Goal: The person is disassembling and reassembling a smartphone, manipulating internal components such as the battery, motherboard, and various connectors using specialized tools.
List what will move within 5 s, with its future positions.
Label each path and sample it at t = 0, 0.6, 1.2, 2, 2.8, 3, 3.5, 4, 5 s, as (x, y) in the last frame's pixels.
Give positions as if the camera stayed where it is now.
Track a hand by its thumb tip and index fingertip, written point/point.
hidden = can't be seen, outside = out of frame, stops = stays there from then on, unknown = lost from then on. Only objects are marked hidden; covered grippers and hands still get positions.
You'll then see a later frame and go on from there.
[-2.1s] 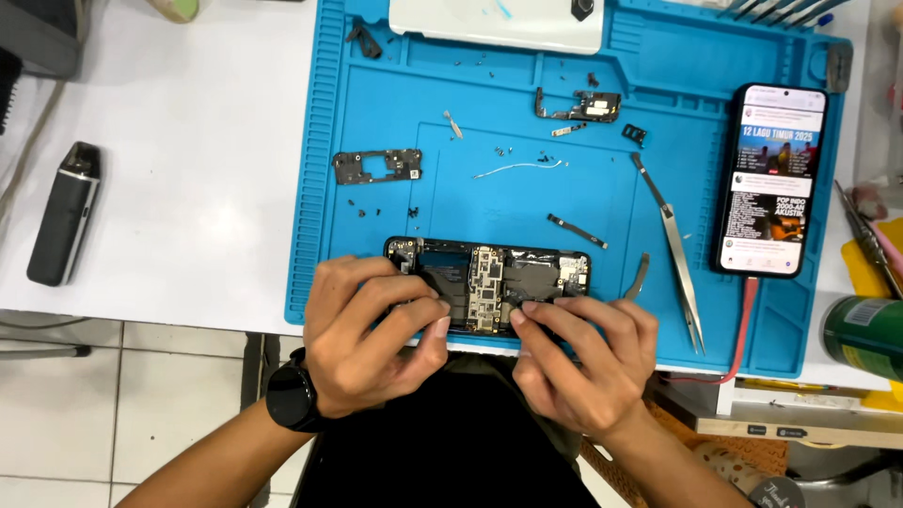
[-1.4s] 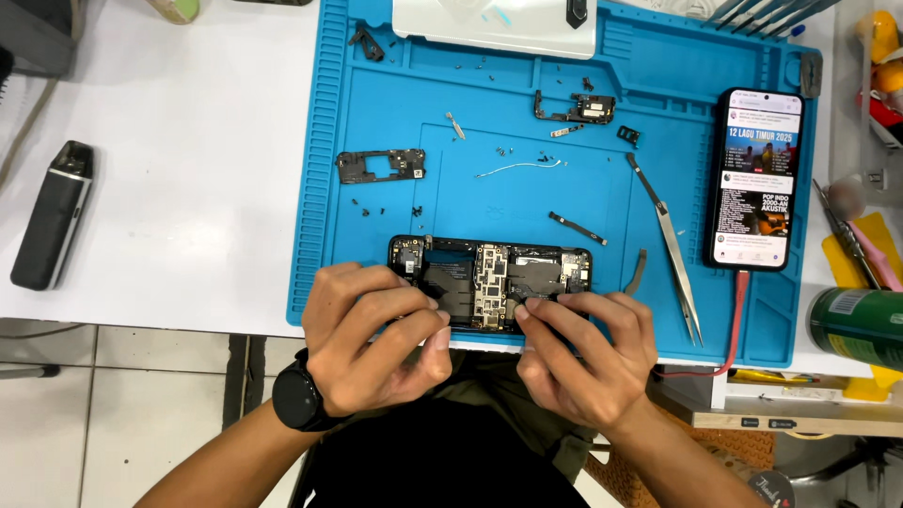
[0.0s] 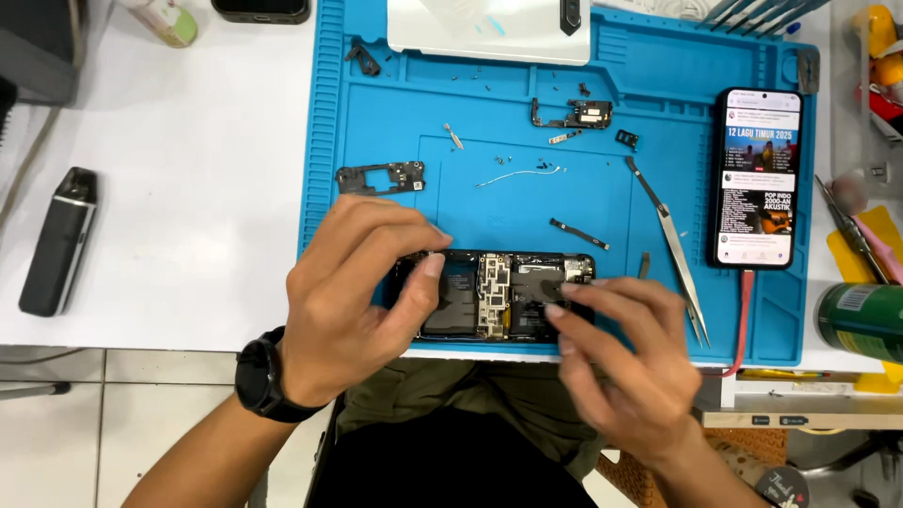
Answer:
metal tweezers: (681, 272) (681, 272) (681, 272) (677, 280) (689, 278) (701, 284) (680, 290) (679, 297) (679, 297)
left hand: (433, 249)/(439, 247) (417, 230)/(427, 227) (421, 237)/(427, 232) (500, 326)/(526, 274) (458, 339)/(492, 248) (459, 333)/(491, 247) (454, 302)/(486, 244) (462, 301)/(487, 270) (480, 315)/(487, 276)
right hand: (566, 328)/(557, 310) (692, 282)/(694, 251) (677, 310)/(691, 254) (681, 319)/(700, 265) (695, 318)/(703, 269) (707, 324)/(712, 279) (694, 329)/(691, 287) (692, 337)/(689, 280) (603, 334)/(580, 288)

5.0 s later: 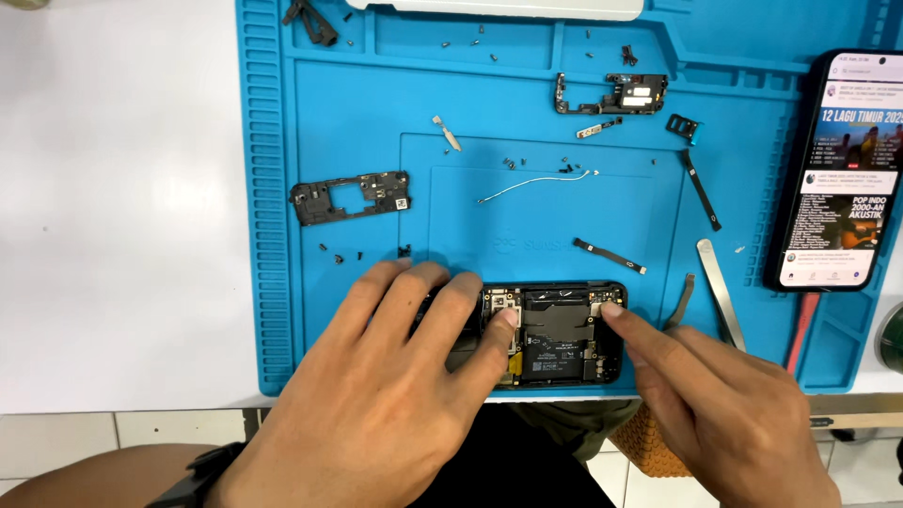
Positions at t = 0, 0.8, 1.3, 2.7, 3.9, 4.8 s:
black flex cable: (701, 189) (701, 189) hidden (601, 245) (652, 317) (574, 299)
left hand: (493, 369)/(501, 315) (507, 215)/(499, 197) (498, 219)/(487, 206) (610, 273)/(567, 295) (627, 333)/(573, 361) (520, 384)/(512, 359)
right hand: (636, 359)/(613, 308) (728, 231)/(737, 206) (691, 164)/(695, 168) (607, 278)/(629, 246) (686, 324)/(706, 313) (631, 314)/(630, 295)

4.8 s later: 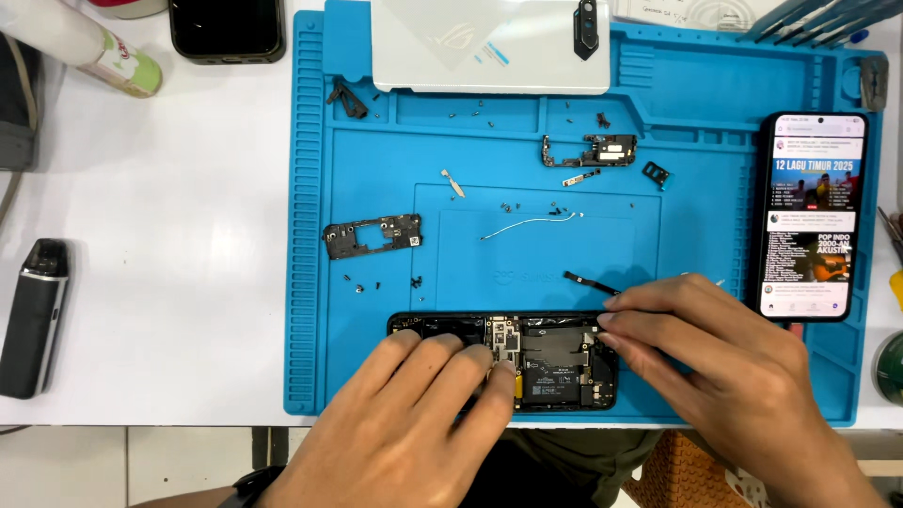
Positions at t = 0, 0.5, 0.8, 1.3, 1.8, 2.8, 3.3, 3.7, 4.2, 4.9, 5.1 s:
left hand: (507, 401)/(500, 381) (507, 380)/(507, 349) (502, 376)/(507, 343) (505, 383)/(509, 340) (503, 387)/(507, 344) (491, 374)/(511, 326) (489, 372)/(509, 330) (532, 383)/(553, 324) (541, 365)/(566, 316) (540, 372)/(562, 319) (533, 380)/(564, 321)
right hand: (609, 344)/(607, 326) (593, 346)/(595, 330) (591, 347)/(592, 329) (591, 350)/(591, 332) (625, 362)/(618, 341) (623, 345)/(606, 324) (608, 356)/(596, 325) (615, 353)/(600, 329) (635, 343)/(607, 326) (620, 359)/(598, 325) (637, 353)/(624, 313)

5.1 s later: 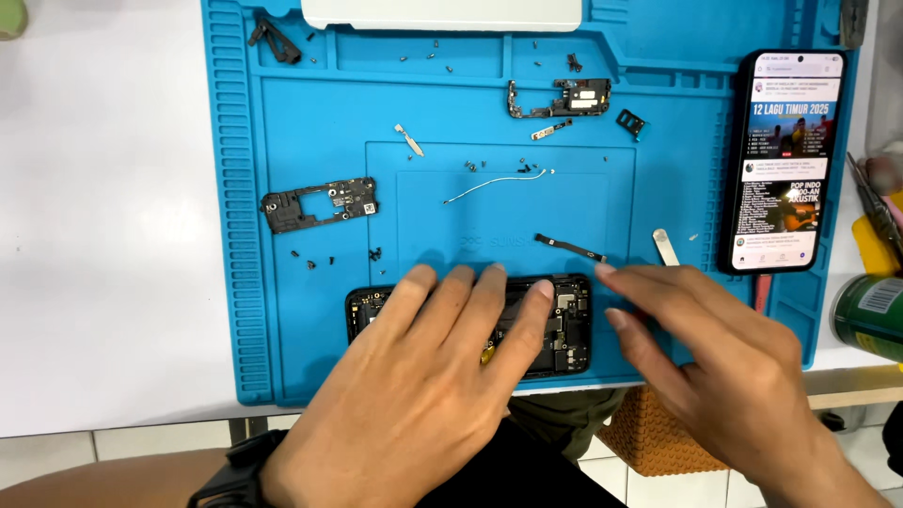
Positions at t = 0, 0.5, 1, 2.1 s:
opened black smartphone: (477, 330) (483, 335) (488, 337) (536, 395)
left hand: (507, 353)/(539, 288) (496, 309)/(495, 298) (527, 324)/(527, 270) (596, 407)/(615, 368)
right hand: (614, 316)/(601, 275) (588, 362)/(595, 282) (583, 373)/(590, 300) (603, 396)/(617, 337)

